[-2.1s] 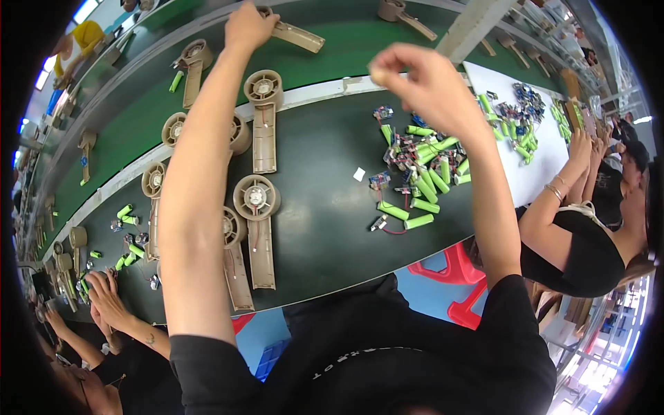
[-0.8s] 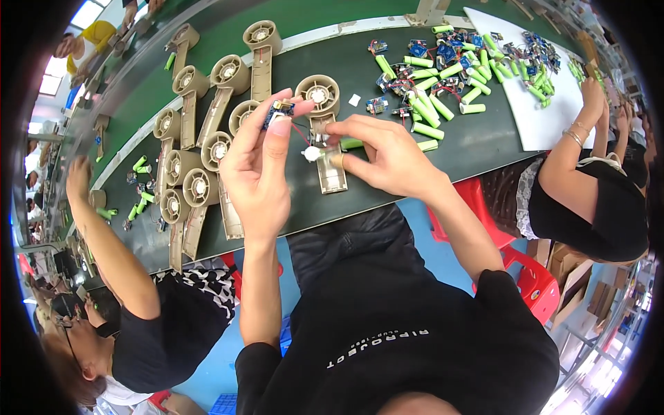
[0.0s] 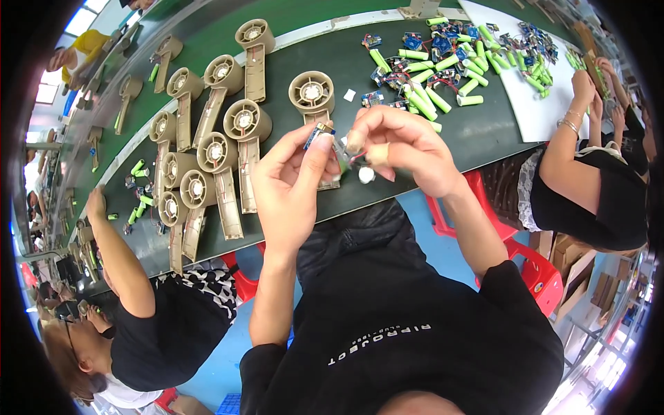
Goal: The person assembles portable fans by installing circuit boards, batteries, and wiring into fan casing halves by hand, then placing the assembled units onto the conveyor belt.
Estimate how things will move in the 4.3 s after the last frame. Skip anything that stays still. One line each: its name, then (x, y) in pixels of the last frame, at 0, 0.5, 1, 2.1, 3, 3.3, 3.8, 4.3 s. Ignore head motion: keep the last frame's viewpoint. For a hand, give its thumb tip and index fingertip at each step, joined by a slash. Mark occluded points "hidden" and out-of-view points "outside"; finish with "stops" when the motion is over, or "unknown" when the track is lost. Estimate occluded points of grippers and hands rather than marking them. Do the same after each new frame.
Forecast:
beige fan casing half: (316, 116) (316, 116) (316, 116) (321, 132) (316, 129) (263, 73) (204, 21) (186, 43)
green battery with wired circuit board: (328, 145) (287, 153) (300, 162) (308, 146) (318, 145) (290, 129) (189, 52) (160, 76)
green battery with wired circuit board: (361, 164) (432, 127) (413, 141) stops
left hand: (328, 141)/(329, 123) (269, 152)/(279, 136) (312, 143)/(306, 142) (310, 155)/(302, 131) (315, 153)/(313, 131) (283, 79)/(289, 68) (193, 37)/(194, 36) outside
right hand: (365, 173)/(356, 152) (436, 98)/(430, 82) (335, 136)/(323, 123) (319, 137)/(320, 128) (336, 142)/(339, 117) (325, 88)/(328, 53) (229, 14)/(232, 6) outside

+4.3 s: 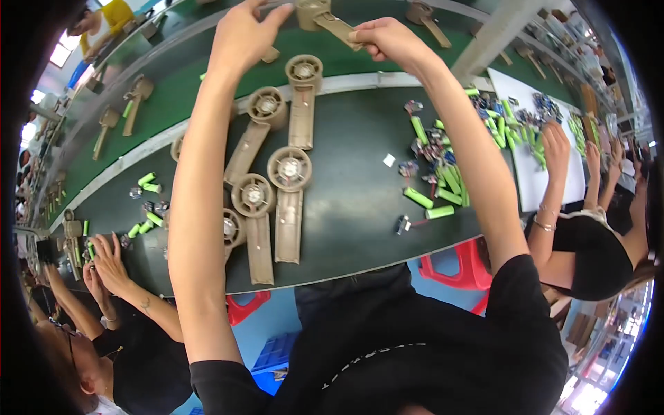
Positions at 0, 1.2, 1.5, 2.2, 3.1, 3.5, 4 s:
beige fan casing half: (327, 21) (365, 199) (365, 199) (370, 205) (374, 216) (373, 216) (366, 186)
beige fan casing half: (426, 23) hidden hidden hidden hidden hidden (369, 23)
green battery with wired circuit board: hidden (380, 298) (361, 232) (367, 252) (372, 244) (371, 247) (358, 201)
left hand: (284, 13)/(262, 5) (342, 235)/(349, 218) (356, 216)/(355, 210) (338, 217)/(330, 184) (349, 221)/(347, 199) (349, 219)/(353, 201) (341, 198)/(323, 162)
right hand: (350, 37)/(349, 44) (411, 217)/(406, 200) (380, 210)/(374, 198) (364, 203)/(364, 197) (367, 207)/(368, 200) (367, 205)/(367, 199) (382, 50)/(392, 42)

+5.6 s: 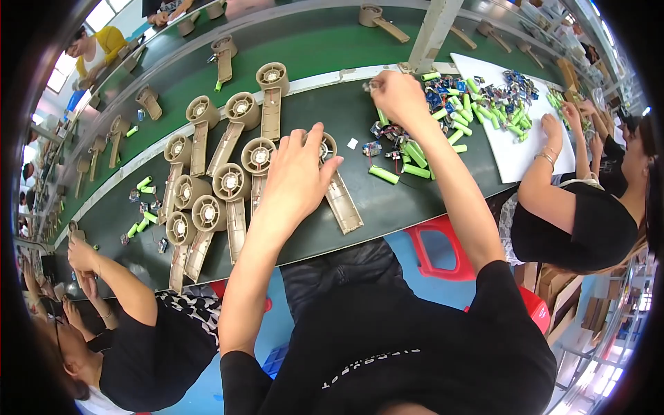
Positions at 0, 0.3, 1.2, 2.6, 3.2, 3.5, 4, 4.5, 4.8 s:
beige fan casing half: (332, 182) (330, 191) (330, 191) (331, 186) (329, 187) (327, 188) (296, 129) (247, 41) (222, 78)
beige fan casing half: (382, 23) (382, 23) (382, 23) (382, 23) (382, 23) (382, 23) (382, 23) (382, 23) (304, 22)
green battery with wired circuit board: (380, 107) (376, 118) (306, 196) (311, 189) (313, 188) (317, 190) (272, 123) (245, 22) (214, 98)
left hand: (331, 159)/(316, 127) (342, 136)/(340, 100) (324, 183)/(319, 186) (315, 196)/(310, 173) (314, 196)/(310, 173) (316, 197)/(315, 174) (282, 143)/(266, 111) (230, 60)/(216, 46) (289, 23)/(269, 16)
right hand: (371, 88)/(377, 83) (374, 92)/(368, 91) (341, 187)/(333, 172) (325, 181)/(326, 175) (329, 179)/(325, 173) (331, 180)/(328, 174) (377, 137)/(373, 120) (388, 136)/(385, 123) (399, 134)/(399, 123)

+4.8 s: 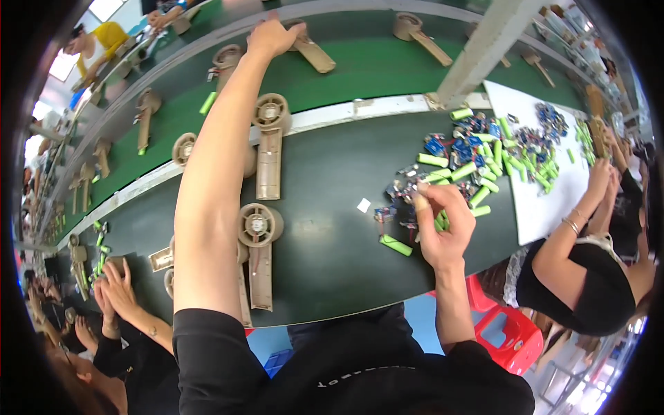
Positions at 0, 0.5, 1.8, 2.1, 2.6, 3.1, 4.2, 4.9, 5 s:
beige fan casing half: (307, 47) (327, 152) (337, 259) (337, 259) (337, 259) (339, 262) stops
green battery with wired circuit board: hidden (439, 165) (395, 324) (320, 295) (308, 294) (316, 299) (331, 294) stops
left hand: (296, 28)/(273, 18) (335, 117)/(317, 64) (375, 256)/(377, 214) (325, 286)/(331, 278) (316, 258)/(317, 265) (312, 272)/(310, 246) (323, 267)/(323, 249) stops
right hand: (419, 196)/(420, 186) (439, 134)/(441, 124) (459, 245)/(466, 216) (385, 255)/(380, 241) (348, 265)/(340, 256) (334, 257)/(335, 251) (337, 254)/(337, 250) (331, 259)/(332, 253) (332, 257)/(333, 252)

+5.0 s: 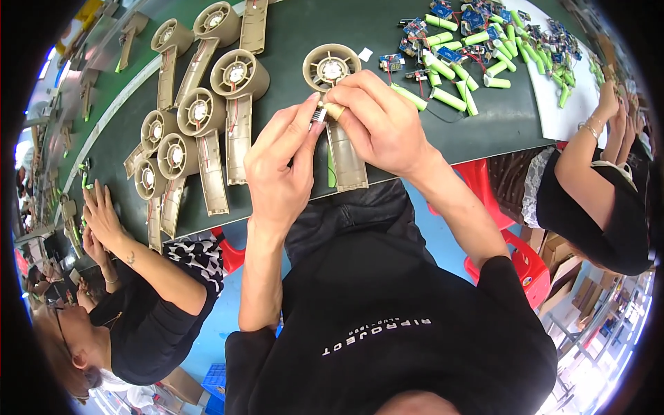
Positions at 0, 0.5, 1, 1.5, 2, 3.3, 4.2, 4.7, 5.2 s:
beige fan casing half: (339, 111) (335, 83) outside outside stops
beige fan casing half: hidden outside outside outside outside (334, 97) (334, 97) (334, 97) (339, 105)
green battery with wired circuit board: (327, 147) (290, 90) outside (169, 2) stops
green battery with wired circuit board: hidden hidden hidden hidden hidden (515, 17) (314, 133) (286, 114) (304, 112)
left hand: (315, 126)/(315, 96) (303, 86)/(312, 73) outside outside outside (361, 26)/(367, 4) (328, 128)/(321, 111) (315, 109)/(315, 102) (312, 121)/(304, 100)
right hand: (330, 108)/(331, 95) (350, 108)/(360, 70) outside outside (406, 22)/(422, 13) (530, 15)/(544, 3) (374, 111)/(368, 100) (339, 104)/(335, 91) (331, 107)/(334, 97)

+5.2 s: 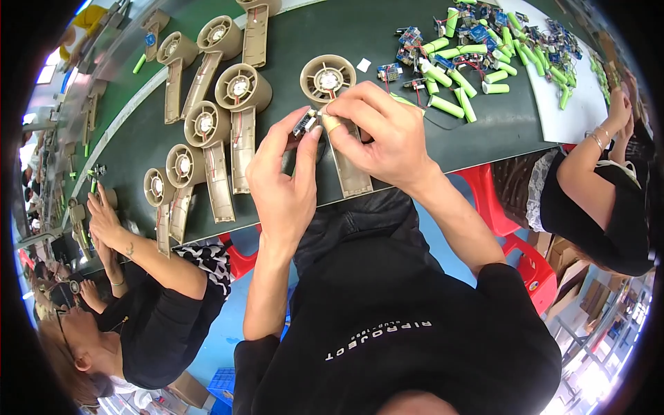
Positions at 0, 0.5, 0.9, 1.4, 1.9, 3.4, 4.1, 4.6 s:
beige fan casing half: (338, 117) (338, 119) (336, 120) (339, 124) (336, 118) (156, 7) stops
beige fan casing half: hidden hidden hidden hidden hidden (340, 103) (328, 109) (328, 109)
green battery with wired circuit board: (305, 124) (305, 146) (306, 150) (319, 134) (319, 137) (146, 29) stops
green battery with wired circuit board: hidden hidden hidden hidden hidden (390, 87) (354, 141) hidden
left hand: (314, 133)/(306, 112) (314, 137)/(310, 108) (318, 138)/(313, 110) (322, 139)/(322, 110) (340, 140)/(314, 101) (336, 93)/(306, 43) (341, 108)/(346, 71) (321, 139)/(317, 134)
right hand: (331, 119)/(333, 109) (334, 117)/(336, 107) (335, 116)/(336, 108) (342, 115)/(340, 107) (358, 74)/(353, 47) (381, 80)/(386, 58) (408, 85)/(392, 73) (347, 123)/(340, 110)

